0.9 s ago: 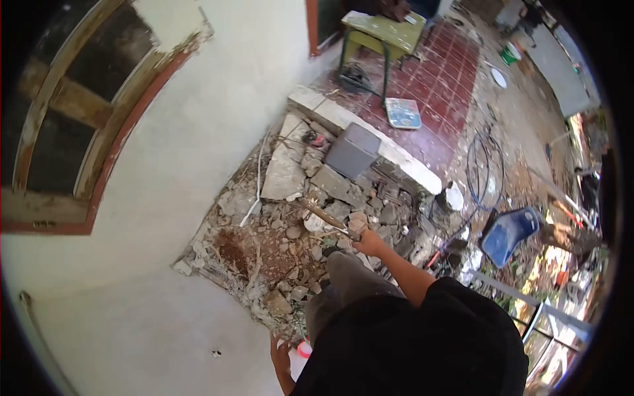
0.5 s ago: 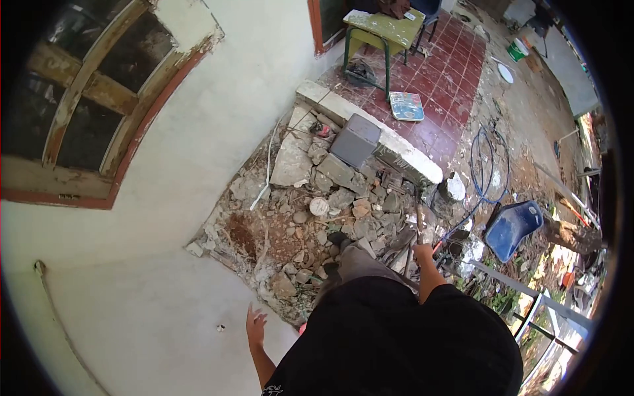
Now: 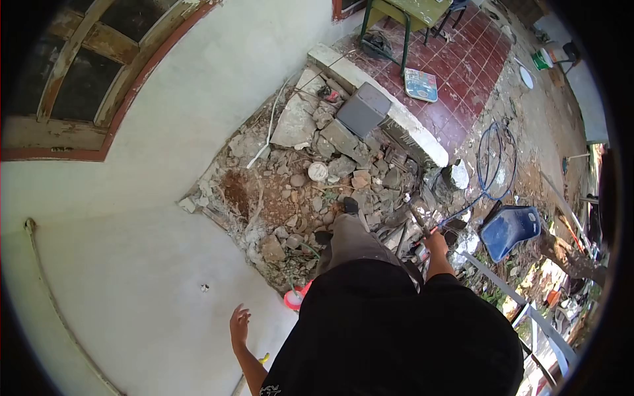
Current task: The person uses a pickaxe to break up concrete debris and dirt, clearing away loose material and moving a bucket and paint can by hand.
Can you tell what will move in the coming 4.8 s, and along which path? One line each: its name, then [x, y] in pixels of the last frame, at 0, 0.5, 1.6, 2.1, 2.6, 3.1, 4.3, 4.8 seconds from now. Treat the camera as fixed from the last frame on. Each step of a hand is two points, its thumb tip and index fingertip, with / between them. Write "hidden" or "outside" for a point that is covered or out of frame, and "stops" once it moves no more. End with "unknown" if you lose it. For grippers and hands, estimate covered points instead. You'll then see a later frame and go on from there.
pickaxe with wooden handle: [419, 219] [422, 226] [399, 205] [391, 199] [382, 189] [383, 189] [395, 185] [380, 184]
round white paint can lid: [317, 171] [317, 171] [320, 168] [321, 175] [344, 177] [344, 177] [350, 182] [333, 168]
left hand: [245, 313]/[243, 304] [286, 282]/[285, 272] [328, 173]/[312, 162] [324, 179]/[312, 167] [333, 193]/[326, 181] [340, 200]/[335, 196] [345, 188]/[345, 185] [331, 182]/[331, 177]
right hand: [428, 242]/[434, 237] [422, 244]/[430, 246] [389, 215]/[384, 220] [381, 211]/[377, 217] [374, 203]/[371, 209] [377, 202]/[373, 208] [390, 199]/[384, 204] [375, 198]/[374, 205]

